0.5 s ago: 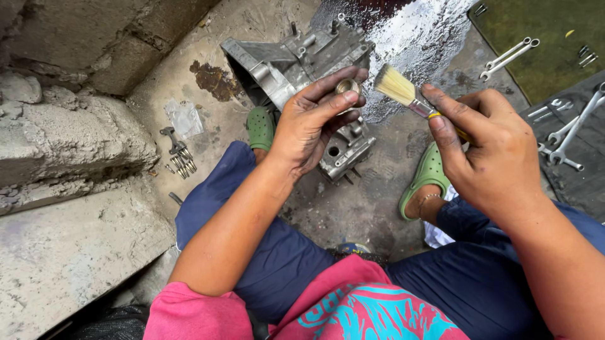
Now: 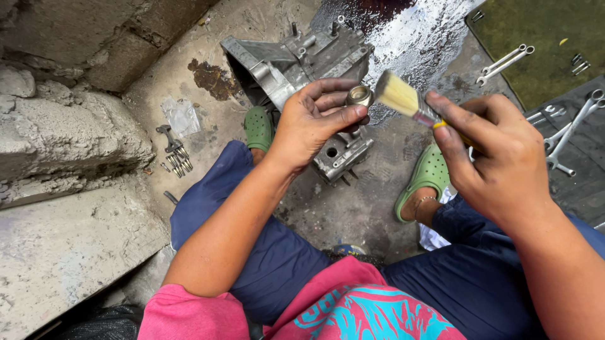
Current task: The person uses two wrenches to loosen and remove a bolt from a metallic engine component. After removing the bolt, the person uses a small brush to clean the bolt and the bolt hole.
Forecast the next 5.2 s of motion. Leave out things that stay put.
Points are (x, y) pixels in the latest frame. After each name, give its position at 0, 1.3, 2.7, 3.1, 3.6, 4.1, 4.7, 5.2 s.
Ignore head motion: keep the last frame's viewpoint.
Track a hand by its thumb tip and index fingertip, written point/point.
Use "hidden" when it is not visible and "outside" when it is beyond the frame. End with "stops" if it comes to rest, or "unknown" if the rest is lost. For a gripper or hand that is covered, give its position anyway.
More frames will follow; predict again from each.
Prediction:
small paintbrush with yellow handle: (428, 116) (414, 128) (413, 111) (454, 75) (422, 110) (413, 122) (397, 105) (388, 125)
short round metal plug bolt: (359, 96) (353, 101) (358, 92) (362, 97) (344, 75) (349, 82) (344, 86) (343, 82)
left hand: (356, 111)/(355, 82) (355, 117)/(350, 81) (351, 98)/(363, 69) (349, 101)/(366, 73) (328, 82)/(342, 67) (346, 94)/(358, 66) (345, 95)/(357, 69) (331, 95)/(343, 70)
right hand: (443, 133)/(436, 103) (436, 133)/(427, 102) (434, 120)/(428, 92) (453, 96)/(455, 67) (435, 122)/(427, 96) (422, 129)/(417, 100) (419, 111)/(414, 86) (409, 122)/(406, 93)

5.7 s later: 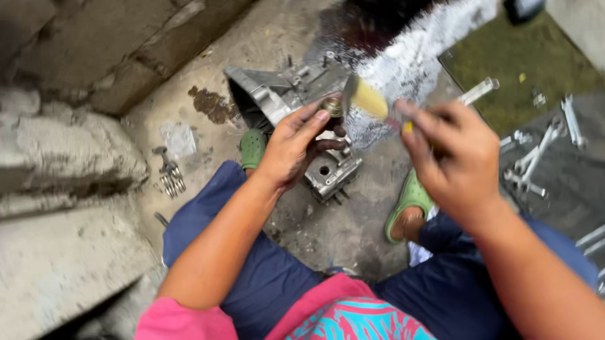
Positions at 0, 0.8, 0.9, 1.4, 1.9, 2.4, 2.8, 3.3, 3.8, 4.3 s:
small paintbrush with yellow handle: (397, 122) (390, 119) (388, 119) (382, 139) (337, 110) (333, 123) (332, 124) (322, 96) (319, 94) (341, 102)
short round metal plug bolt: (334, 108) (325, 108) (327, 106) (327, 113) (267, 112) (253, 126) (251, 123) (252, 124) (247, 115) (296, 151)
left hand: (324, 117)/(336, 99) (330, 123)/(314, 97) (323, 117)/(320, 98) (317, 119)/(331, 107) (253, 121)/(261, 102) (242, 135)/(249, 114) (241, 131)/(248, 113) (240, 131)/(247, 114) (226, 118)/(249, 115) (297, 132)/(305, 133)
right hand: (396, 129)/(394, 106) (398, 129)/(394, 110) (395, 132)/(390, 111) (398, 140)/(390, 115) (350, 115)/(346, 113) (346, 119)/(350, 118) (342, 119)/(337, 120) (317, 121)/(329, 115) (311, 109)/(319, 110) (312, 128)/(314, 127)

